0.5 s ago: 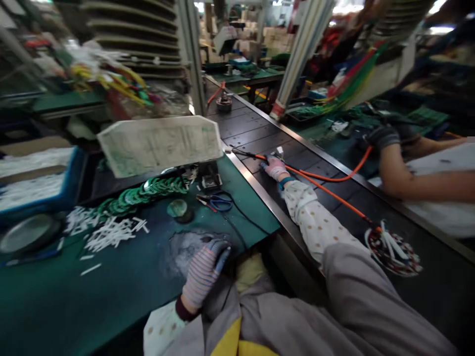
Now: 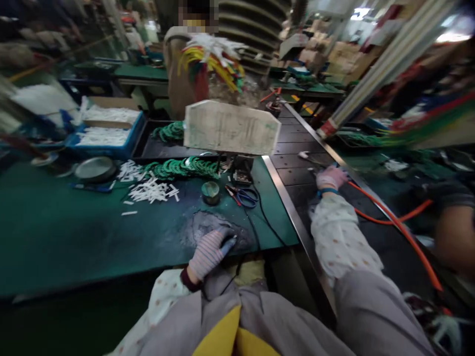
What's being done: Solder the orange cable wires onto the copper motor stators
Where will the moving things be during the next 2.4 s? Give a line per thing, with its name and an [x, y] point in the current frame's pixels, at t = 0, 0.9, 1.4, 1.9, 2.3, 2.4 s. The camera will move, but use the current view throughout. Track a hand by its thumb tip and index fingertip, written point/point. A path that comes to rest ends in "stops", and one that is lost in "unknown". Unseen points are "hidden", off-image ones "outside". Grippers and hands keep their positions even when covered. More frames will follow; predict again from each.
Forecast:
left hand: [233, 238]/[235, 236] [133, 179]/[140, 172] [126, 168]/[128, 163] [125, 147]/[123, 141] [207, 188]/[214, 189] [209, 189]/[217, 192]
right hand: [318, 170]/[326, 171] [278, 183]/[276, 184] [278, 183]/[278, 182] stops

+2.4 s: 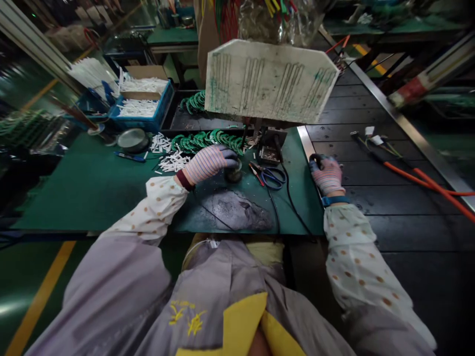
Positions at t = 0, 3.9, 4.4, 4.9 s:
copper stator with orange cable: [330, 51] [330, 51] [322, 161] [284, 182]
right hand: [311, 162]/[309, 159] [357, 175]/[369, 171] [338, 173]/[342, 174] unknown

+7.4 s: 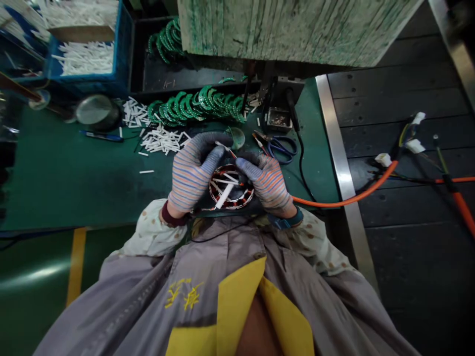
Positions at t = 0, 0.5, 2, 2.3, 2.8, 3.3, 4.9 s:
left hand: [228, 141]/[226, 141] [231, 143]/[226, 140] [253, 156]/[236, 161] [253, 153]/[237, 157] [252, 171]/[244, 170] [237, 178]/[234, 175] [245, 166]/[238, 167]
right hand: [232, 157]/[236, 167] [231, 158]/[230, 162] [245, 167]/[240, 170] [246, 166]/[239, 167] [249, 181]/[246, 175] [257, 140]/[256, 143] unknown

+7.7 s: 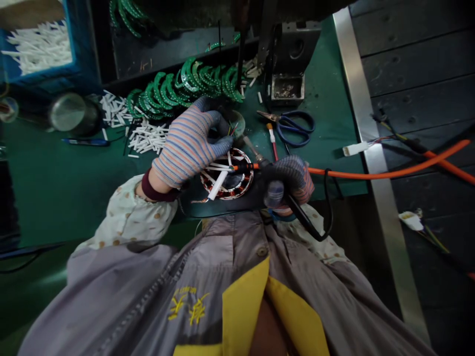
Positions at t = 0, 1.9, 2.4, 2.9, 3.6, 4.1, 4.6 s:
black soldering iron: [272, 176] [257, 144] [254, 141] [251, 137] [258, 145] [264, 155] [270, 166]
left hand: [227, 139]/[224, 137] [227, 133]/[226, 132] [224, 134]/[219, 133] [224, 131]/[222, 131] [224, 126]/[218, 127] [222, 128]/[217, 131] [222, 129]/[218, 132]
right hand: [257, 176]/[252, 175] [239, 148]/[236, 133] unknown

